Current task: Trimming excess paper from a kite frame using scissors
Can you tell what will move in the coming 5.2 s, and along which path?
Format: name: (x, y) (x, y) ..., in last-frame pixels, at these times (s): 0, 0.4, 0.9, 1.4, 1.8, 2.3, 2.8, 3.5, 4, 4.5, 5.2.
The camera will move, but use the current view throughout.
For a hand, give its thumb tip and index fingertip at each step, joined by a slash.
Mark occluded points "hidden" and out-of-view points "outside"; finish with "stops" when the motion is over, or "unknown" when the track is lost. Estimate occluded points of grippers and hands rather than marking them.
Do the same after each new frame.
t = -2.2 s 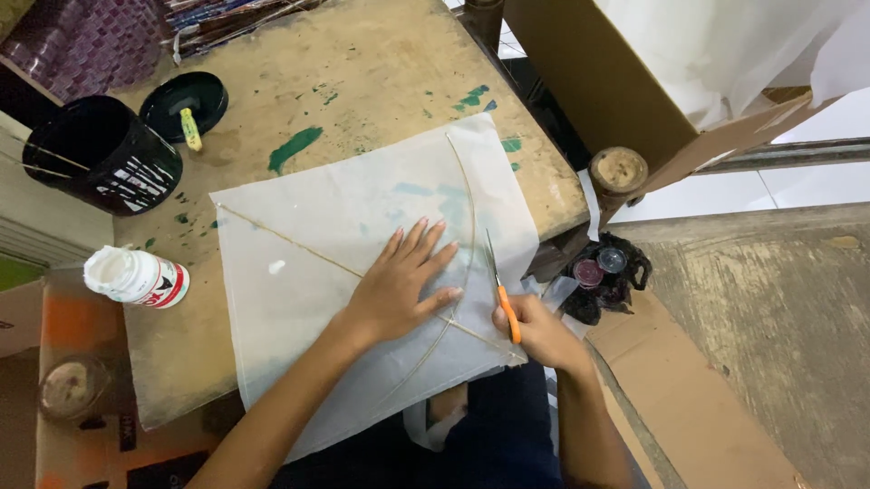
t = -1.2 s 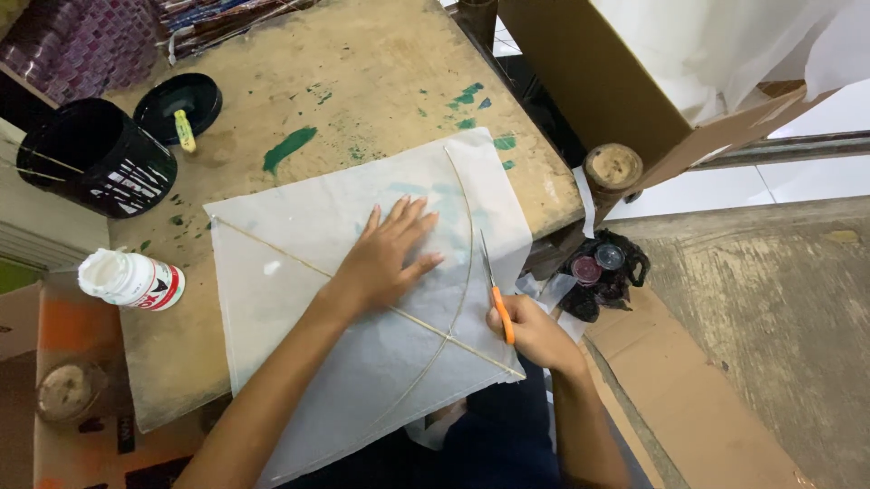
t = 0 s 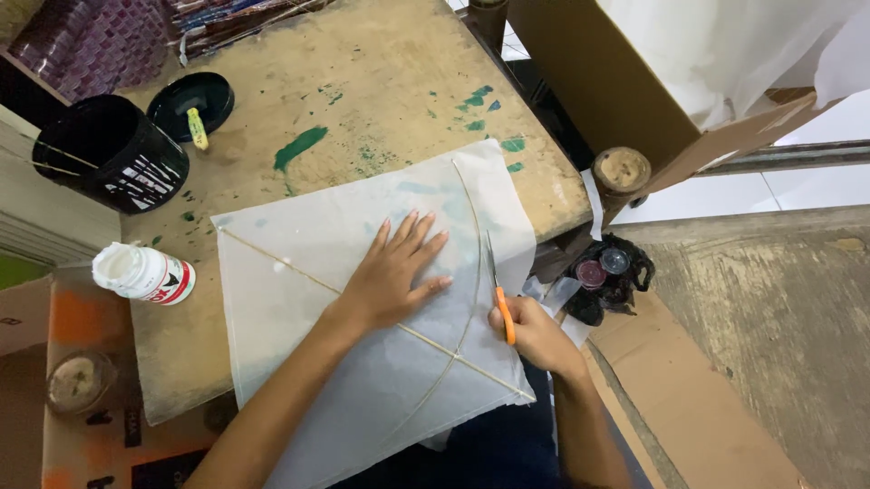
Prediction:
white paper kite with bamboo frame: (375, 308) (376, 315) (375, 325) (374, 327) (372, 331) (369, 332) (367, 335) (362, 340) (367, 344) (363, 348) (359, 354)
left hand: (453, 279)/(448, 235) (455, 286)/(450, 240) (454, 298)/(451, 253) (455, 299)/(451, 254) (454, 303)/(451, 257) (452, 309)/(449, 260) (451, 314)/(448, 265) (445, 311)/(447, 265) (445, 279)/(434, 232) (447, 290)/(437, 242) (446, 296)/(438, 250)

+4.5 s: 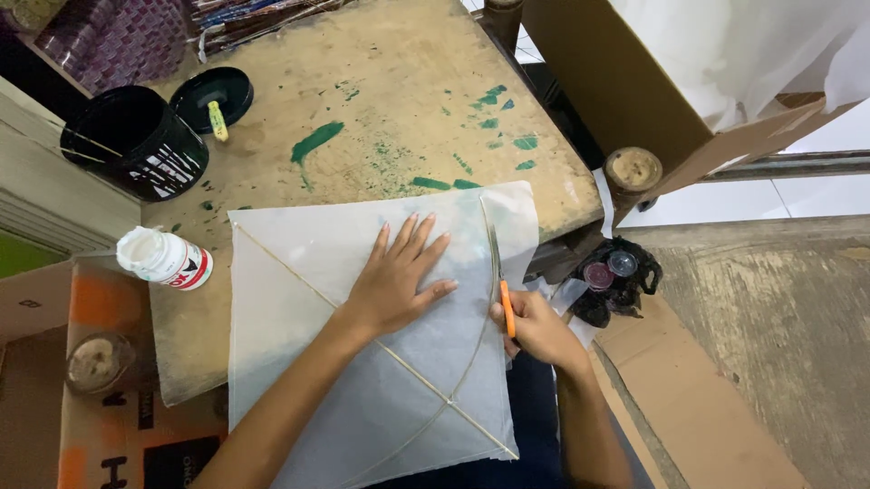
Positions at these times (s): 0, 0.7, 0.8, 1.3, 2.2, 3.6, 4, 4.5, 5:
white paper kite with bamboo frame: (374, 338) (370, 344) (369, 344) (365, 347) (358, 351) (351, 366) stops
left hand: (458, 283)/(449, 237) (457, 289)/(449, 245) (456, 293)/(450, 247) (452, 292)/(452, 252) (449, 308)/(451, 262) (443, 324)/(451, 276) (442, 315)/(445, 268) stops
right hand: (485, 307)/(499, 329) (484, 307)/(500, 328) (486, 307)/(500, 328) (489, 303)/(499, 326) (486, 303)/(499, 323) (482, 299)/(497, 325) (484, 293)/(499, 318) (486, 289)/(500, 316) (483, 284)/(497, 316)

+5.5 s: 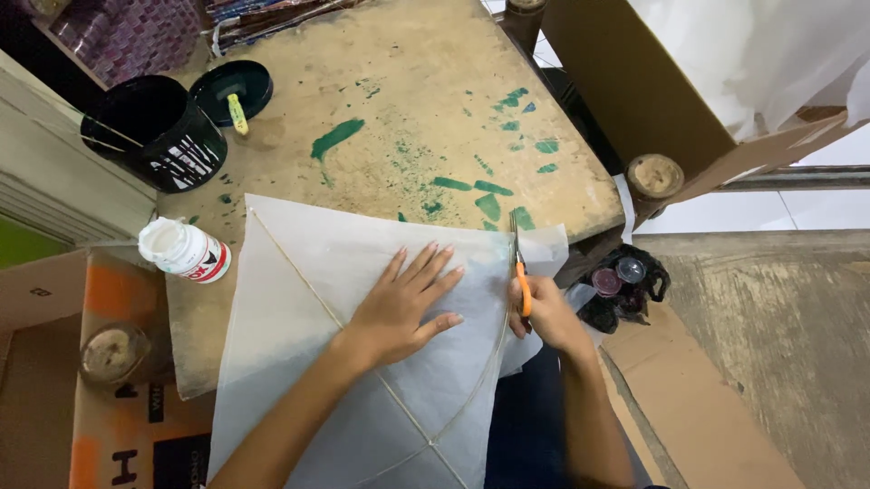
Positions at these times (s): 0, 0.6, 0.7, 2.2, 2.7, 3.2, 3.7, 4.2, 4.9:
white paper kite with bamboo frame: (367, 357) (365, 354) (366, 347) (373, 308) (413, 266) (405, 246) (405, 239) (415, 204) (401, 163)
orange-handled scissors: (519, 264) (528, 267) (538, 272) (481, 188) (517, 175) (497, 165) (506, 178) (518, 163) (511, 177)
left hand: (462, 318)/(464, 270) (461, 312)/(464, 265) (462, 305)/(466, 259) (401, 223)/(378, 190) (451, 183)/(441, 149) (434, 198)/(407, 161) (460, 209)/(433, 168) (467, 179)/(459, 141) (415, 207)/(391, 172)
right hand: (504, 283)/(517, 314) (515, 286)/(520, 319) (521, 291)/(519, 317) (464, 214)/(446, 216) (501, 201)/(479, 203) (479, 190)/(462, 197) (488, 201)/(471, 205) (502, 181)/(483, 189) (495, 194)/(475, 201)

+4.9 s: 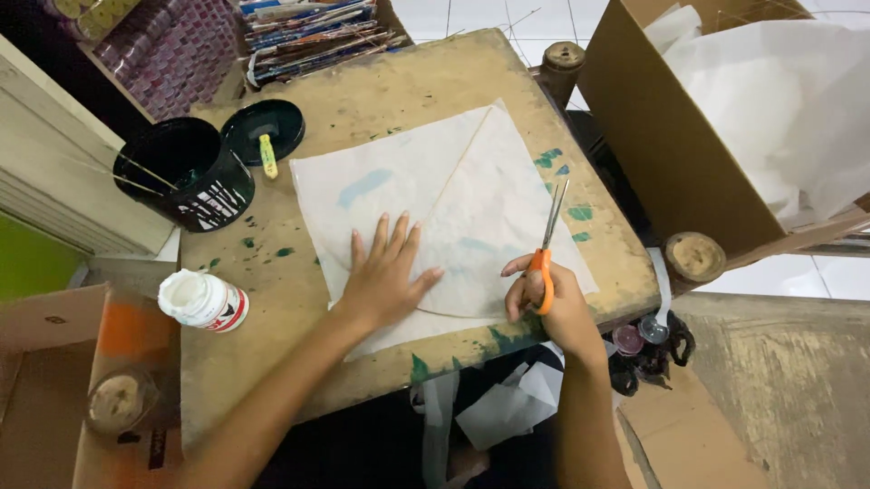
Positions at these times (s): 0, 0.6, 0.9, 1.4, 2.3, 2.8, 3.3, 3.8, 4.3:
white paper kite with bamboo frame: (430, 221) (428, 222) (431, 227) (435, 245) (438, 255) stops
orange-handled scissors: (545, 250) (575, 280) (582, 302) (574, 383) (543, 406) (544, 395) (541, 390) stops
left hand: (441, 270)/(418, 228) (426, 264)/(419, 216) (503, 289)/(487, 243) (493, 316)/(487, 267) (516, 341)/(514, 296) (512, 342)/(510, 300) stops
right hand: (527, 269)/(504, 268) (558, 300)/(529, 294) (569, 324)/(536, 314) (564, 411)/(529, 402) (536, 428)/(512, 434) (532, 418)/(515, 426) (522, 413)/(511, 424) stops

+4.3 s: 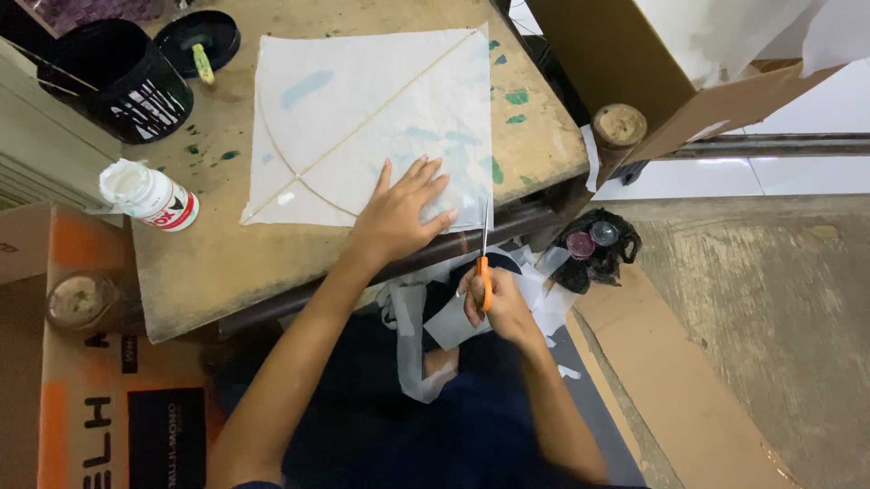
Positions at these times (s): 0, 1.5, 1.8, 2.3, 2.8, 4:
orange-handled scissors: (484, 257) (489, 264) (494, 267) (512, 262) (516, 263) (506, 267)
left hand: (454, 217)/(448, 180) (454, 215)/(448, 179) (455, 216)/(448, 180) (463, 222)/(464, 200) (481, 238)/(482, 230) (473, 246)/(481, 231)
right hand: (469, 282)/(459, 296) (478, 283)/(465, 298) (483, 284)/(470, 301) (505, 282)/(483, 294) (508, 283)/(484, 294) (502, 287)/(478, 299)

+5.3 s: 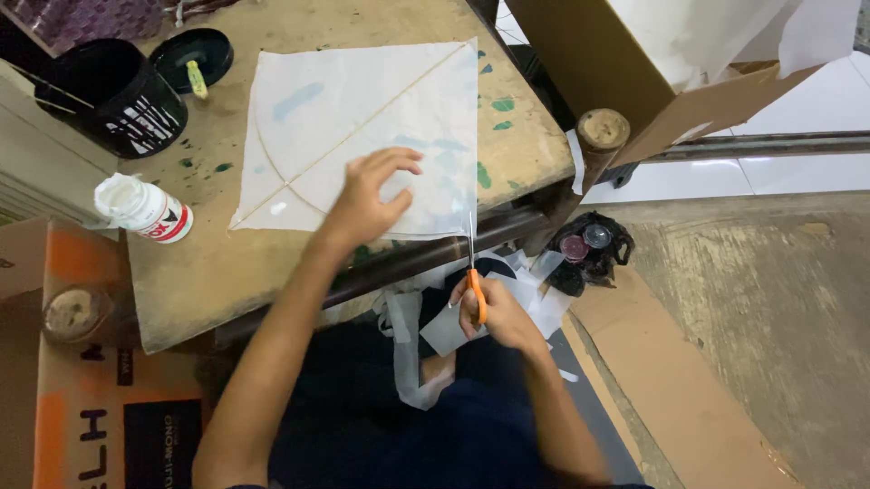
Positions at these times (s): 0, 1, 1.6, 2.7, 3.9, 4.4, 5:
left hand: (407, 194)/(418, 178) (381, 185)/(375, 164) (386, 199)/(382, 173) stops

